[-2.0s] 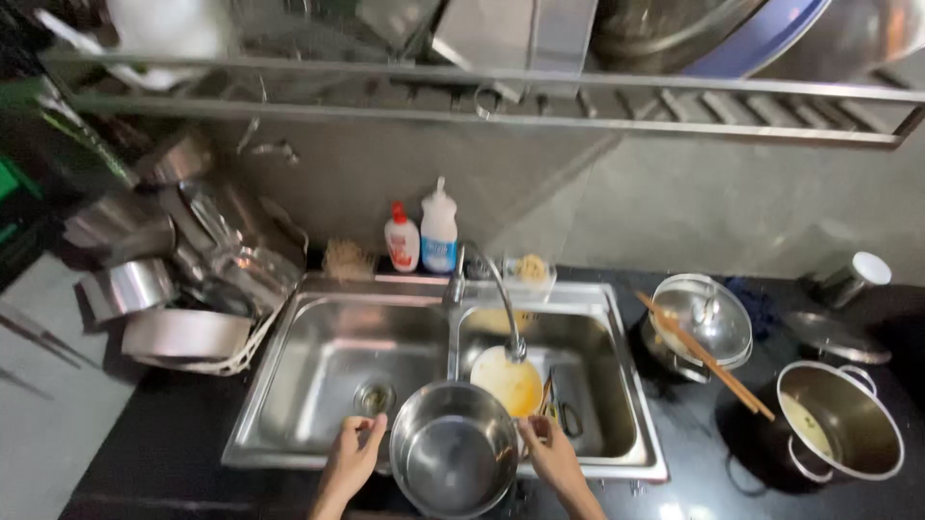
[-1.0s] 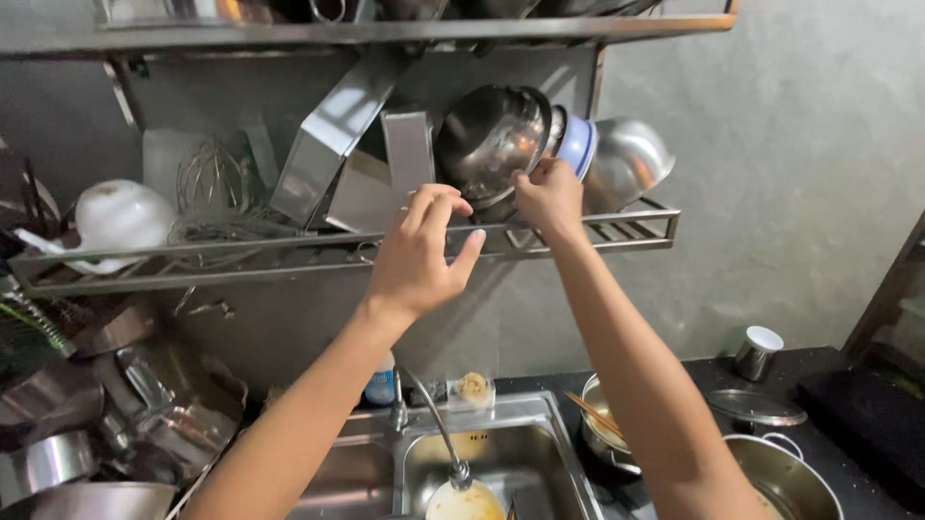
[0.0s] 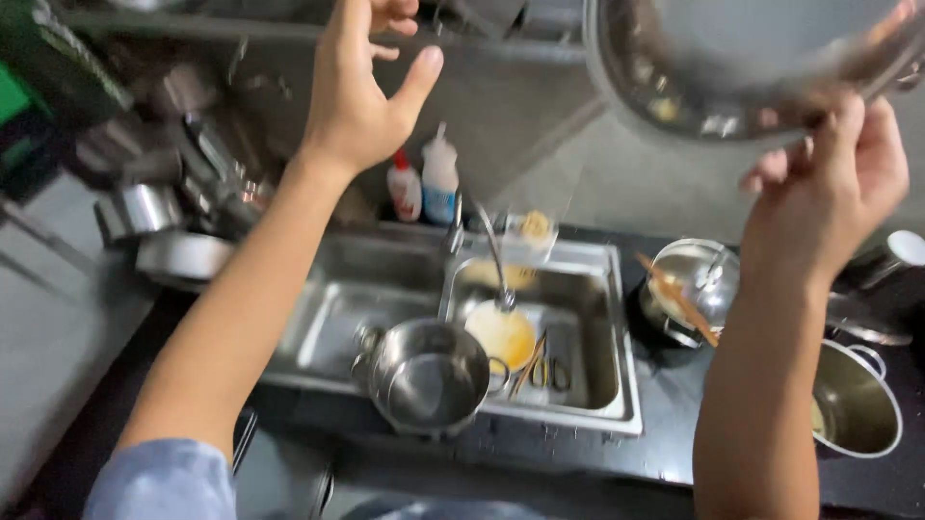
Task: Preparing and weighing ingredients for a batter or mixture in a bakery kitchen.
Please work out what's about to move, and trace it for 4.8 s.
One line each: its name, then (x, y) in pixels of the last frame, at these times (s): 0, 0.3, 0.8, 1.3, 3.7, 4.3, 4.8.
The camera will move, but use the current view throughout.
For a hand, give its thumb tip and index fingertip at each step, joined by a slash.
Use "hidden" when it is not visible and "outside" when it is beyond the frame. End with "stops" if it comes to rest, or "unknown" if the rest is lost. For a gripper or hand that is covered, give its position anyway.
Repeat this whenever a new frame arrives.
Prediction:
shallow steel bowl: (752, 51) (473, 282) (433, 378) hidden (416, 380) (408, 393) (396, 367)
large deep steel mixing bowl: outside outside outside outside (581, 167) (452, 350) (466, 327)
left hand: (435, 60)/(404, 17) (384, 152)/(360, 115) (366, 216)/(348, 183) (437, 180)/(426, 134) (363, 292)/(348, 293) (392, 398)/(381, 404) (362, 375)/(359, 388)
right hand: (850, 105)/(819, 112) (547, 301)/(541, 307) (474, 413)/(479, 402) (515, 292)/(505, 275) (728, 201)/(721, 192) (487, 370)/(485, 344) (506, 359)/(501, 333)

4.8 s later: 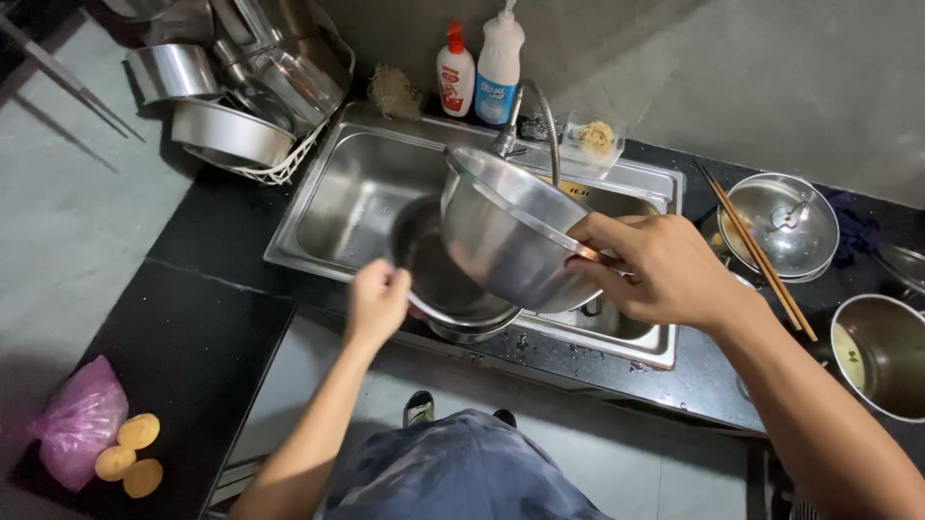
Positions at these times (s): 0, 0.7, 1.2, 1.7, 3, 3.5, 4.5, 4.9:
shallow steel bowl: (441, 267) (284, 257) (287, 261) (276, 263) (479, 259) (477, 261) (471, 269) (471, 269)
large deep steel mixing bowl: (523, 234) (477, 263) (474, 257) (475, 258) (476, 261) (485, 261) (477, 264) (477, 264)
left hand: (403, 271)/(400, 284) (242, 289)/(254, 299) (243, 297)/(253, 308) (232, 305)/(242, 316) (440, 235)/(431, 243) (423, 248)/(407, 268) unknown
right hand: (576, 272)/(574, 243) (496, 321)/(485, 300) (490, 342)/(483, 322) (555, 271)/(564, 263) (548, 264)/(545, 268) (550, 265)/(552, 264) (613, 286)/(615, 277) (572, 251)/(570, 237)

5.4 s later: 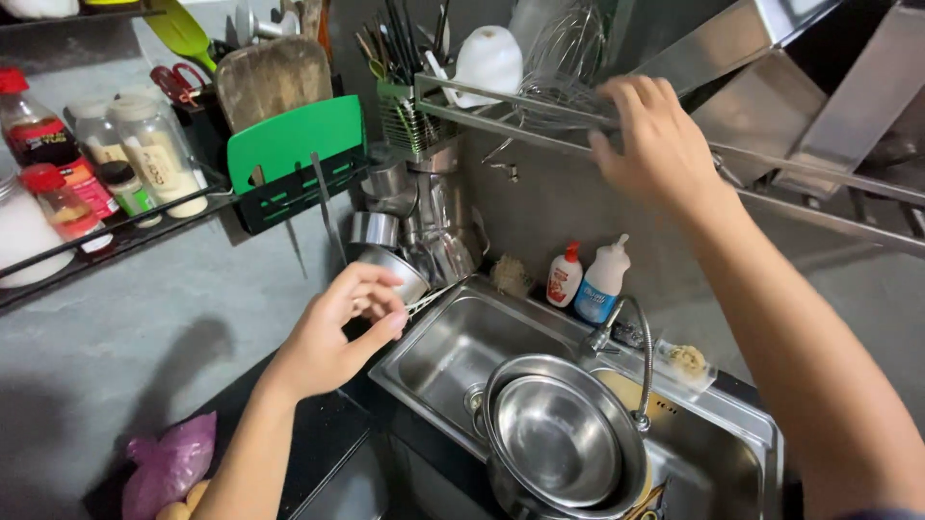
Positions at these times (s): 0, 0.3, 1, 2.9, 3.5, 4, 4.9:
wire balloon whisk: (564, 107) (564, 107) (568, 104) hidden (545, 430) (588, 433) outside
left hand: (402, 324)/(400, 286) (359, 341)/(357, 308) (380, 334)/(381, 307) (521, 272)/(510, 240) (495, 359)/(484, 343) (454, 361)/(448, 354) (495, 384)/(487, 369)
right hand: (595, 142)/(607, 97) (563, 127)/(597, 114) (611, 91)/(599, 113) (586, 260)/(595, 253) (568, 457)/(564, 429) (599, 451)/(601, 419) outside

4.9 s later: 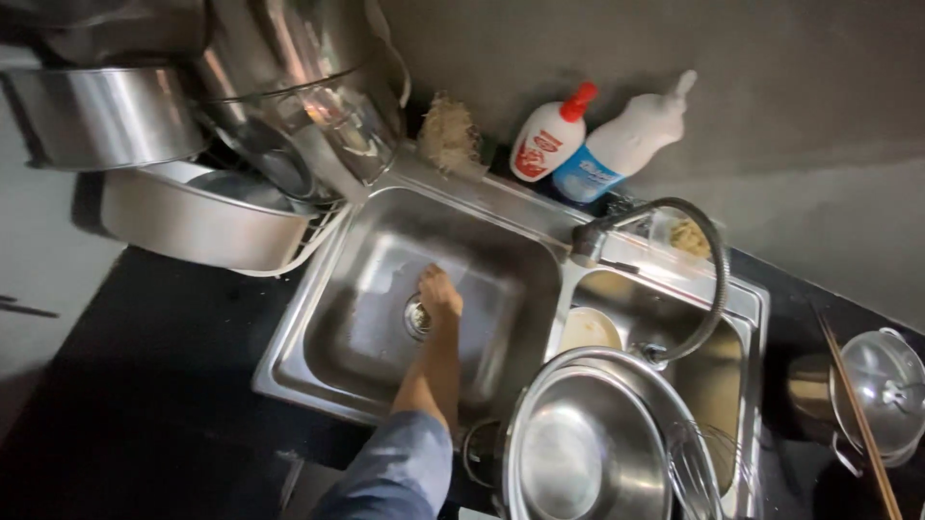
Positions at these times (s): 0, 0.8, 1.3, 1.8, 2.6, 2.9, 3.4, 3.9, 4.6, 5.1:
wire balloon whisk: (704, 465) (871, 439) outside outside outside outside (629, 268) (689, 313) (730, 345) (727, 327)
black whisk handle: hidden (520, 374) (596, 481) outside outside outside (473, 471) (467, 354) (463, 280) (594, 288)
left hand: (448, 288)/(433, 270) (510, 377)/(504, 337) (571, 495)/(552, 442) outside/(439, 510) outside/(445, 494) outside/(392, 471) (283, 506)/(304, 483) (404, 312)/(399, 303) (453, 290)/(446, 276) (576, 298)/(645, 260)
right hand: (747, 479)/(764, 459) (747, 468)/(760, 453) outside/(769, 516) outside outside (554, 517)/outside (515, 310)/(550, 304) (800, 491)/(842, 496) (700, 341)/(707, 326) (677, 317)/(665, 317)

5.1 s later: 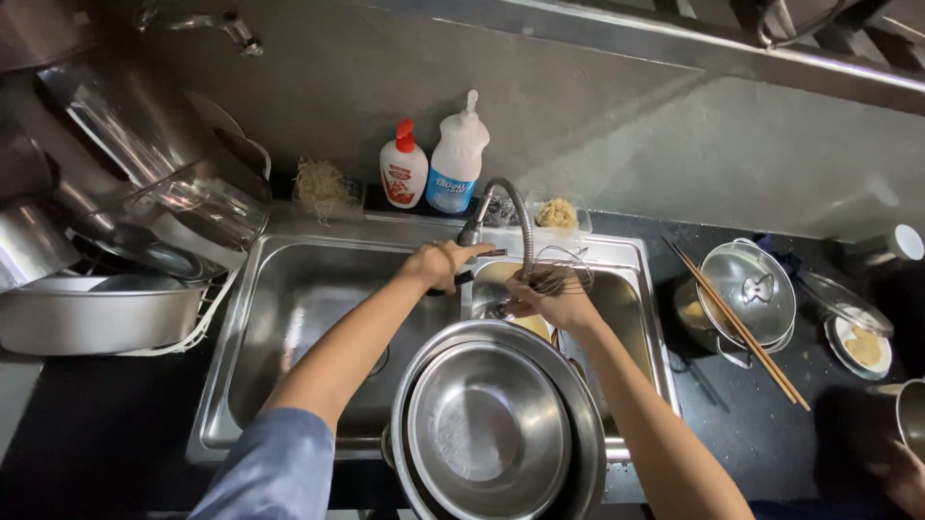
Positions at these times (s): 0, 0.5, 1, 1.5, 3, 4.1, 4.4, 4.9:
wire balloon whisk: (552, 277) (478, 261) (467, 262) (455, 265) (578, 279) (501, 362) (490, 329) (593, 278)
black whisk handle: (454, 280) (408, 305) (367, 327) (373, 332) (321, 352) (347, 454) (352, 450) (564, 446)
flexible metal faucet spout: (516, 202) (462, 234) stops
left hand: (448, 294)/(491, 245) (416, 297)/(440, 265) (368, 330)/(362, 319) (378, 331)/(377, 331) (333, 349)/(316, 335) (347, 420)/(337, 400) (364, 432)/(356, 405) (383, 399)/(324, 342)
right hand: (512, 282)/(508, 285) (433, 278)/(430, 278) (418, 279)/(414, 275) (411, 280)/(408, 275) (541, 273)/(549, 275) (386, 366)/(395, 366) (384, 348)/(385, 357) (525, 345)/(543, 336)

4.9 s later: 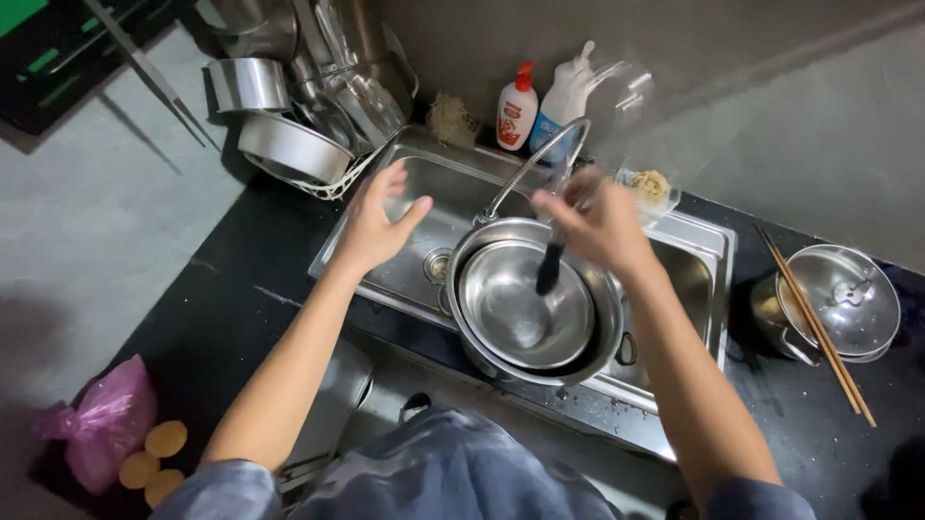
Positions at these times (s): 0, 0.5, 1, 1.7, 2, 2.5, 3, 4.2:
wire balloon whisk: (601, 130) (487, 235) (525, 227) (523, 235) (523, 235) hidden hidden hidden
black whisk handle: (549, 269) (541, 329) (551, 338) (552, 365) hidden hidden hidden hidden
left hand: (432, 210)/(405, 163) (412, 258)/(394, 242) (417, 269)/(412, 249) (398, 288)/(359, 226) (298, 364)/(211, 313) outside outside outside
right hand: (543, 192)/(563, 202) (494, 288)/(508, 277) (521, 300)/(530, 273) (481, 290)/(477, 268) (355, 364)/(343, 305) outside unknown

